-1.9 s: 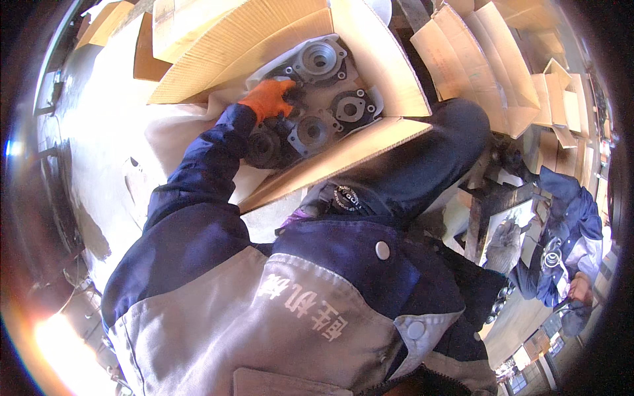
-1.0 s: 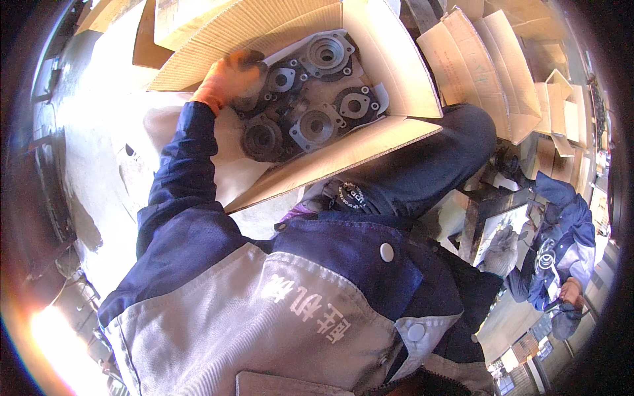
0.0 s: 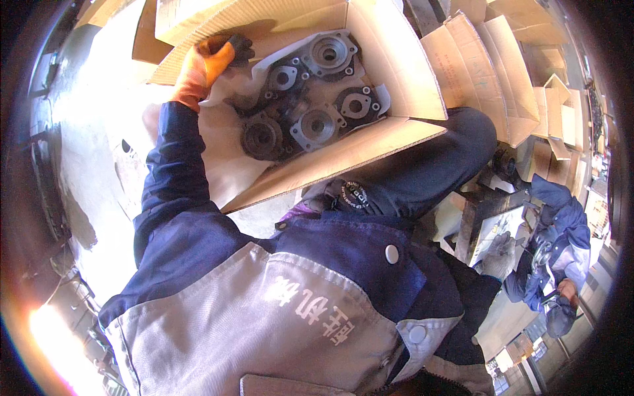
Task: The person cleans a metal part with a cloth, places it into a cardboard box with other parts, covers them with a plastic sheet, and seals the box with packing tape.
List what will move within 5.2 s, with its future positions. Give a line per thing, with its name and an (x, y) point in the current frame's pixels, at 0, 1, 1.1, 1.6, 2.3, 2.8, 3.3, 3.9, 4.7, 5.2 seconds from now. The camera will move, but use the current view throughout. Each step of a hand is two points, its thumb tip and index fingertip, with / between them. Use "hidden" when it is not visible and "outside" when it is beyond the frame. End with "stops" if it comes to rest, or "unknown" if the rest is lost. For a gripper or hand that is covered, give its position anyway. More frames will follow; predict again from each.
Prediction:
large white plastic liner sheet: (223, 139) (223, 139) (223, 139) (185, 120) (185, 120) (219, 137) stops
left hand: (232, 45)/(237, 43) (234, 47)/(237, 43) (240, 54)/(243, 50) (295, 106)/(280, 94) (279, 96)/(281, 83) (258, 45)/(263, 37) (266, 27)/(282, 8) (298, 9)/outside (332, 12)/outside (422, 92)/(438, 83)
right hand: (511, 241)/(508, 235) (512, 241)/(508, 235) (511, 241)/(507, 234) (505, 246)/(502, 238) (501, 246)/(496, 246) (510, 241)/(505, 236) (512, 244)/(508, 239) (517, 266)/(514, 263) (496, 282)/(502, 280) (486, 263)/(482, 263)

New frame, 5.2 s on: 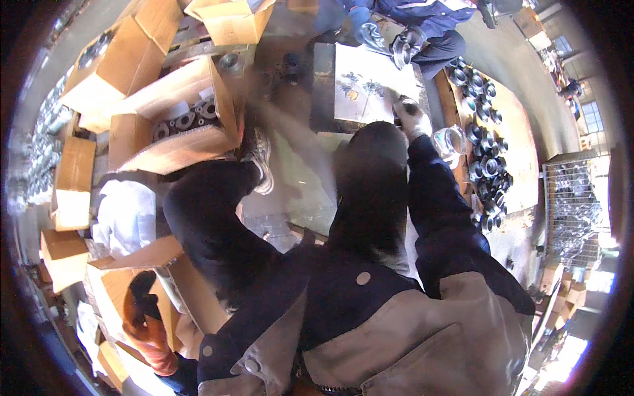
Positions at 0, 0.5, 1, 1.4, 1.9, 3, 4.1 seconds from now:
left hand: (145, 301)/(141, 279) (155, 310)/(153, 289) (175, 287)/(172, 266) (236, 334)/(224, 319) (200, 341)/(185, 330) (197, 235)/(181, 225) (187, 334)/(184, 311)
right hand: (398, 106)/(401, 108) (394, 129)/(396, 122) (376, 117)/(376, 121) (381, 86)/(383, 80) (305, 46)/(297, 42) (247, 223)/(242, 213) (314, 290)/(304, 288)

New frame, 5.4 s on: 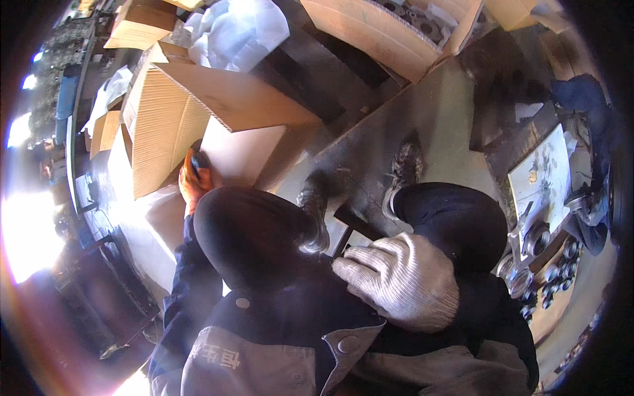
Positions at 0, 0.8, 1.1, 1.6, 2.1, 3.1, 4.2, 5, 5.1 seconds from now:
open cardboard box of metal parts: (218, 134) (218, 134) (218, 134) (229, 146) (238, 153) stops
large white plastic liner sheet: (158, 223) (158, 223) (158, 223) (153, 246) (233, 112) hidden (215, 156) (258, 122) (264, 124)
left hand: (202, 165)/(189, 151) (242, 260)/(221, 230) (210, 277)/(235, 285) (161, 256)/(153, 245) (272, 143)/(267, 112) (187, 241)/(178, 223) (226, 160)/(198, 128) (309, 118)/(306, 109) (317, 118)/(317, 110)
right hand: (355, 287)/(344, 263) (166, 158)/(156, 116) (226, 233)/(221, 214) (244, 231)/(235, 219) (224, 243)/(212, 225) (194, 161)/(184, 151) (178, 129)/(170, 114) (252, 90)/(261, 85) (250, 81)/(258, 76)

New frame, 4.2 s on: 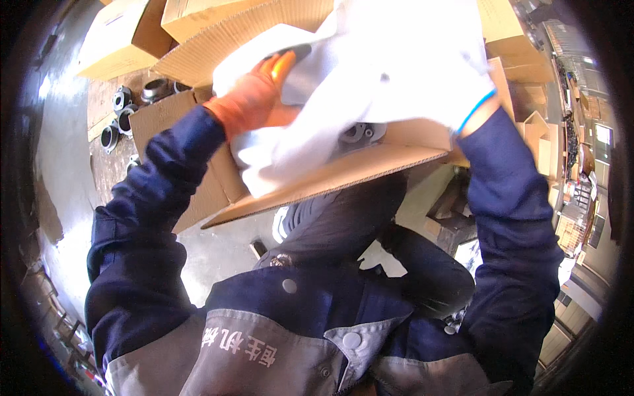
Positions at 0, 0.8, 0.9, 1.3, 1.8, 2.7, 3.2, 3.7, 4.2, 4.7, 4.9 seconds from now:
open cardboard box of metal parts: (297, 134) (297, 134) (297, 134) (297, 134) (297, 134) (297, 134) (294, 105) (305, 109) (291, 97) (282, 100) (282, 97)
large white plastic liner sheet: (307, 109) (314, 97) (312, 101) (302, 112) (303, 104) (293, 115) stops
left hand: (295, 116)/(290, 61) (360, 131)/(360, 120) (364, 134)/(363, 127) (359, 135)/(363, 128) (336, 120)/(339, 105) (222, 86)/(221, 48) (219, 178)/(189, 135) (258, 212)/(246, 166) (200, 196)/(225, 162) (234, 173)/(218, 146) (234, 192)/(230, 167)
right hand: (368, 74)/(361, 48) (375, 87)/(375, 86) (366, 72)/(366, 72) (351, 77)/(353, 79) (361, 123)/(359, 119) (412, 63)/(423, 58) (399, 116)/(423, 63) (402, 165)/(441, 119) (368, 148)/(366, 126) (335, 29)/(340, 10) (329, 92)/(331, 80)

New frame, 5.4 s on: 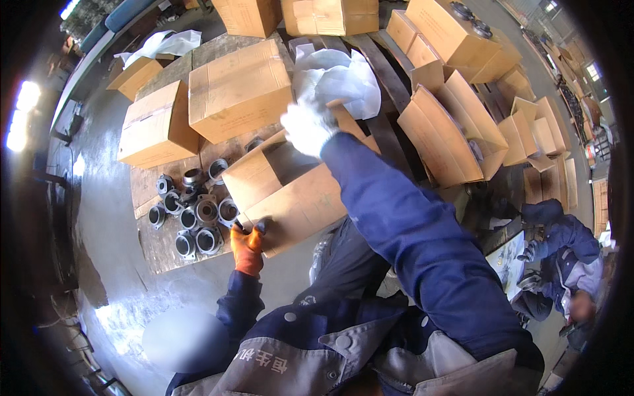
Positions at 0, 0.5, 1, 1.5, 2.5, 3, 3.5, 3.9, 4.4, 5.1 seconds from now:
open cardboard box of metal parts: (297, 183) (308, 177) (315, 169) stops
crumpled white plastic sheet: (339, 81) (339, 81) (339, 81) (339, 81) (339, 81) (339, 81) (339, 81) (348, 63) (479, 33) (388, 53)
left hand: (260, 224)/(252, 219) (274, 202)/(244, 179) (280, 196)/(273, 174) (295, 171)/(293, 149) (268, 179)/(260, 159) (279, 191)/(266, 171) (293, 201)/(277, 179) (293, 206)/(279, 180) (294, 201)/(278, 181) (286, 203)/(270, 183)
right hand: (295, 128)/(293, 123) (309, 189)/(308, 156) (319, 170)/(321, 158) (465, 330)/(471, 323) (391, 324)/(390, 322) (519, 217)/(521, 208) (384, 135)/(379, 129) (372, 79)/(376, 65) (488, 52)/(492, 46) (416, 83)/(419, 71)

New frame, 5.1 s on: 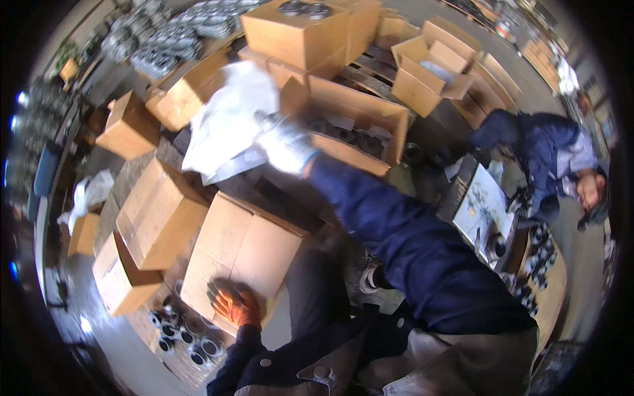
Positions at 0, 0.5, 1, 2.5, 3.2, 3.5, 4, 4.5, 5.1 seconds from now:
crumpled white plastic sheet: (233, 117) (238, 155) stops
packing tape roll with dispenser: hidden hidden (567, 313) (567, 313) (567, 313) (567, 313) (567, 313) (567, 313) (571, 300)
left hand: (241, 293)/(219, 284) (229, 282)/(208, 276) (226, 272)/(207, 265) (239, 287)/(216, 283) (245, 280)/(238, 279) (228, 274)/(205, 269) (223, 269)/(204, 261) (220, 268)/(203, 257) (226, 273)/(201, 262)
right hand: (260, 138)/(256, 123) (349, 288)/(342, 279) (376, 323)/(368, 316) (406, 298)/(400, 292) (368, 295)/(365, 289) (364, 290)/(360, 282) (481, 256)/(480, 248) (529, 292)/(530, 290) (554, 279)/(550, 276)

